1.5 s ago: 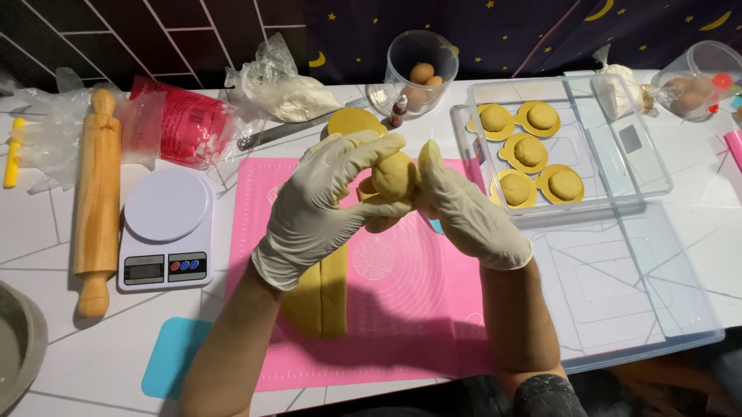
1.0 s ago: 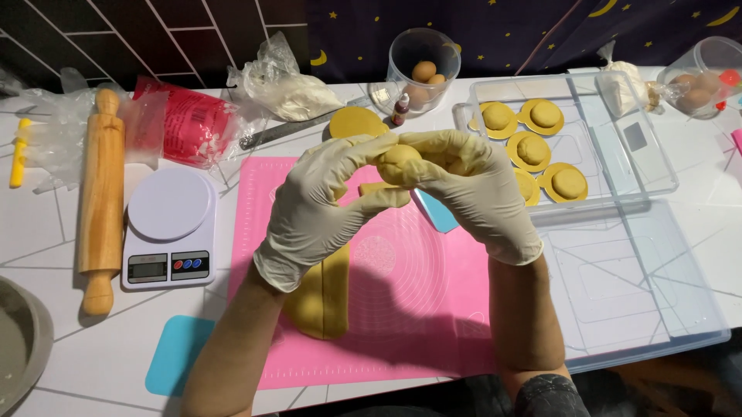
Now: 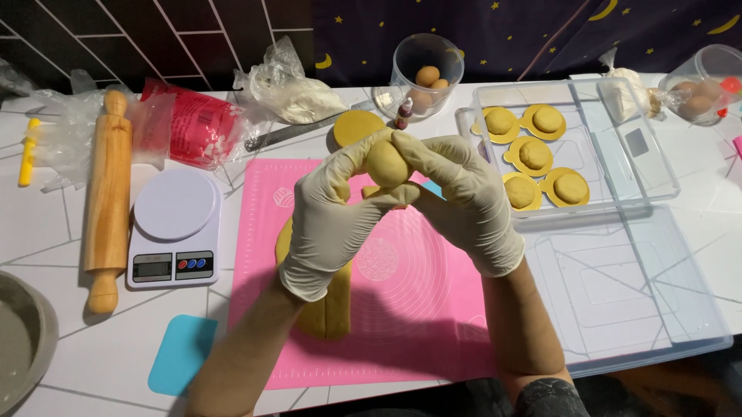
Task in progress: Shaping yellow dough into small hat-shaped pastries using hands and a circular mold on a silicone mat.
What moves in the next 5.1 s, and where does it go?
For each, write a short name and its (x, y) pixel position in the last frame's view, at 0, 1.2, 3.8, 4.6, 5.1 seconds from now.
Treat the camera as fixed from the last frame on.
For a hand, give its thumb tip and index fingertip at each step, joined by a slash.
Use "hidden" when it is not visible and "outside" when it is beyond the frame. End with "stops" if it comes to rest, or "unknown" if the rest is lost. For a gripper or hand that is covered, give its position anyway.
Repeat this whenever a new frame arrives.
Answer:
yellow dough ball: (387, 163) (410, 151) (369, 214) (391, 191) (436, 184)
left hand: (412, 191)/(385, 134) (410, 190)/(385, 113) (316, 229)/(314, 88) (362, 127)/(343, 114) (365, 144)/(335, 114)
right hand: (398, 179)/(404, 139) (409, 162)/(405, 143) (368, 188)/(349, 158) (399, 158)/(374, 180) (449, 174)/(437, 162)

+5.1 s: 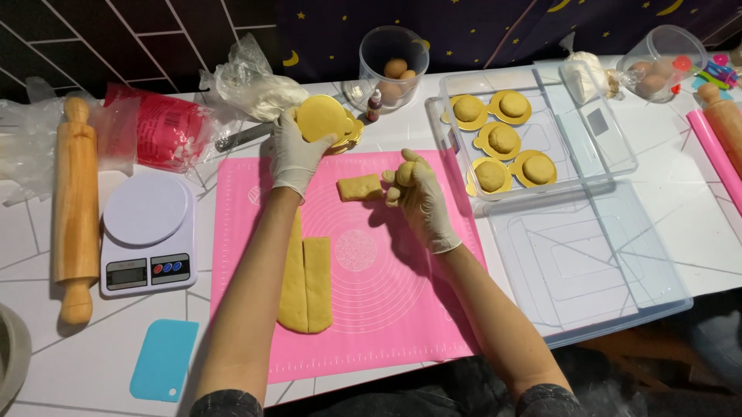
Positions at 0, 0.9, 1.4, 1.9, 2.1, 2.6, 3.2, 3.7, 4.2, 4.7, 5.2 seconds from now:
yellow dough ball: (406, 175) (361, 198) (357, 204) (348, 203) (351, 203) (355, 211) (358, 211) (358, 209) (354, 204) (359, 205) (364, 211)
round gold pastry base with tab: (321, 119) (353, 193) (351, 198) (349, 199) (353, 201) (356, 206) (359, 209) (357, 206) (354, 202) (358, 203) (362, 208)
left hand: (335, 140)/(303, 111) (338, 192)/(348, 185) (349, 196)/(351, 186) (361, 204)/(353, 201) (364, 203)/(357, 196) (368, 203)/(364, 198) (380, 221)/(368, 205) (374, 213)/(363, 203) (354, 201)/(352, 201) (369, 207)/(362, 198) (370, 211)/(363, 206)
right hand: (417, 163)/(405, 153) (348, 213)/(363, 183) (356, 219)/(363, 189) (352, 215)/(359, 186) (361, 203)/(376, 171) (363, 202)/(368, 184) (366, 197)/(368, 189) (377, 195)/(375, 194) (355, 205)/(361, 184) (358, 203)/(365, 183) (365, 200)/(369, 190)

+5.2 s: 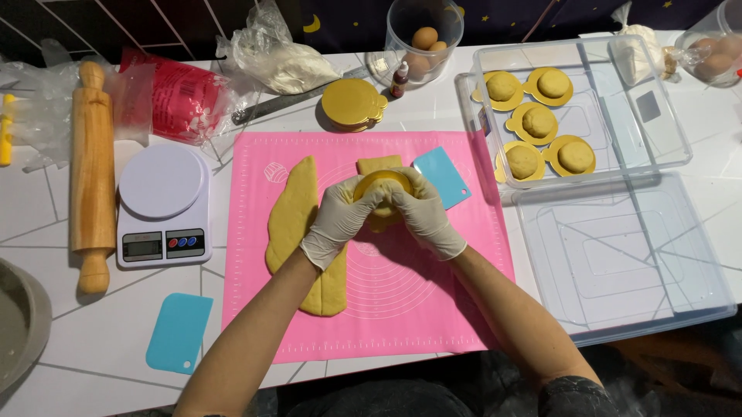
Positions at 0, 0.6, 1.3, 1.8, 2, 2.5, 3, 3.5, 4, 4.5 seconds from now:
round gold pastry base with tab: (384, 190) (374, 181) (378, 182) (386, 184) (388, 187) (388, 189) (385, 175) (386, 188) (382, 189) (379, 189)
left hand: (392, 193)/(385, 188) (377, 182)/(371, 168) (381, 182)/(373, 181) (396, 188)/(387, 183) (393, 187)/(386, 187) (401, 199)/(385, 188) (382, 175)/(376, 161) (398, 190)/(380, 188) (396, 190)/(377, 181) (385, 177)/(376, 184)
right hand: (387, 181)/(391, 171) (371, 189)/(377, 168) (373, 185)/(380, 168) (380, 182)/(388, 170) (385, 184)/(392, 176) (391, 177)/(396, 173) (392, 173)/(399, 158) (386, 179)/(397, 168) (383, 184)/(393, 166) (379, 182)/(384, 163)

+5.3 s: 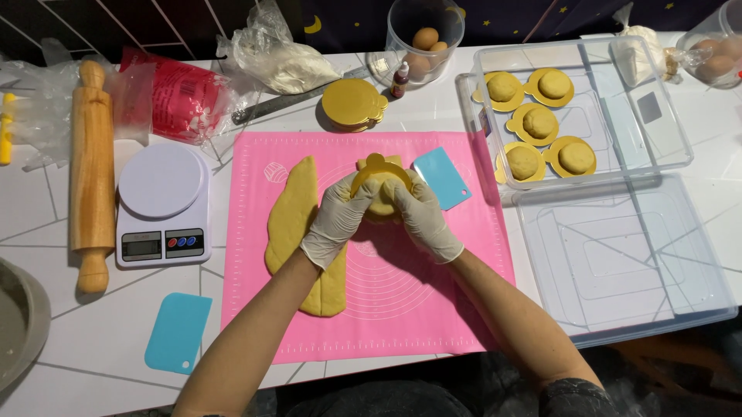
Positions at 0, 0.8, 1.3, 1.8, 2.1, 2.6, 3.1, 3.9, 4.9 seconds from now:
left hand: (387, 181)/(385, 187) (392, 189)/(389, 186) (394, 189)/(389, 186) (386, 182)/(378, 180) (374, 176)/(370, 178) (391, 194)/(382, 183) (383, 177)/(379, 174) (395, 191)/(388, 199) (394, 199)/(392, 197)
right hand: (381, 179)/(386, 181) (391, 174)/(389, 177) (389, 175)/(389, 169) (376, 188)/(383, 169) (370, 194)/(379, 169) (383, 178)/(387, 170) (380, 177)/(385, 166) (384, 182)/(390, 164) (384, 176)/(391, 174)

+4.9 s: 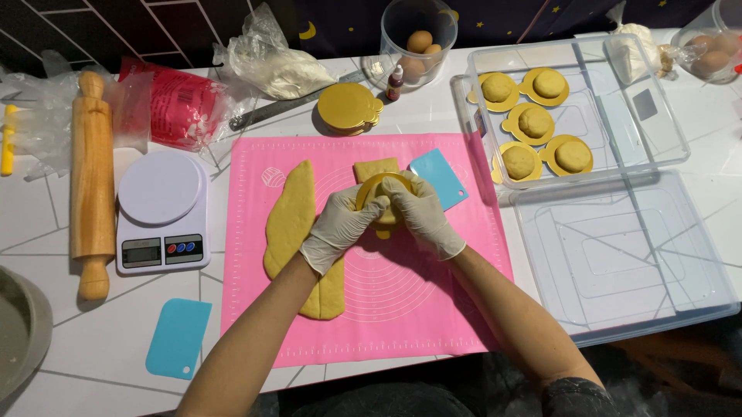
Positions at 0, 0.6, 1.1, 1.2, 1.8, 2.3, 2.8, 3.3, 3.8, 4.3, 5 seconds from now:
yellow dough ball: (386, 202) (374, 195) (372, 193) (374, 193) (375, 185) (368, 188) (374, 194) (380, 202) (376, 194) (379, 197) (365, 191)
round gold pastry base with tab: (384, 197) (374, 190) (371, 189) (373, 188) (375, 183) (366, 187) (373, 188) (379, 196) (374, 190) (376, 191) (364, 186)
left hand: (389, 202)/(387, 201) (368, 187)/(372, 191) (369, 185)/(370, 185) (371, 184)/(373, 187) (377, 186)/(377, 186) (374, 185)/(374, 186) (371, 182)/(372, 196) (384, 199)/(382, 206) (382, 185)/(379, 184) (380, 189)/(378, 185) (359, 175)/(358, 176)
right hand: (380, 179)/(387, 177) (374, 187)/(381, 174) (372, 181)/(377, 167) (370, 186)/(377, 169) (374, 188)/(385, 165) (377, 180)/(383, 157) (371, 183)/(376, 169) (378, 184)/(383, 173) (422, 177)/(390, 157) (418, 176)/(386, 167) (373, 193)/(377, 176)

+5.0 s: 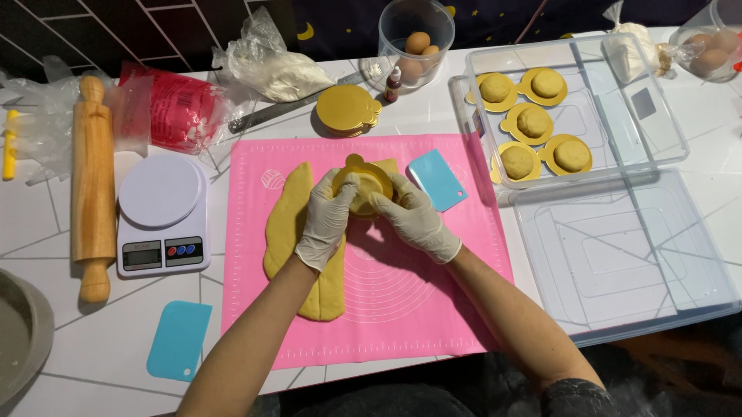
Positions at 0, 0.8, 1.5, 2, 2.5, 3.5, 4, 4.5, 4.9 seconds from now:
yellow dough ball: (364, 192) (374, 202) (368, 188) (371, 190) (367, 177) (365, 175) (361, 172) (372, 192) (377, 199)
round gold pastry base with tab: (363, 188) (373, 197) (367, 186) (370, 188) (365, 174) (362, 174) (359, 170) (370, 189) (375, 196)
left hand: (358, 177)/(357, 177) (373, 188)/(368, 186) (373, 196)/(365, 176) (383, 194)/(373, 174) (359, 174)/(356, 160) (359, 175)/(351, 158) (360, 175)/(349, 162) (372, 185)/(366, 178) (386, 193)/(374, 191)
right hand: (372, 195)/(376, 177) (366, 191)/(371, 172) (410, 172)/(395, 149) (410, 172)/(382, 163) (392, 182)/(395, 146) (401, 181)/(389, 151) (395, 184)/(386, 151) (381, 183)/(381, 176) (376, 184)/(378, 176)

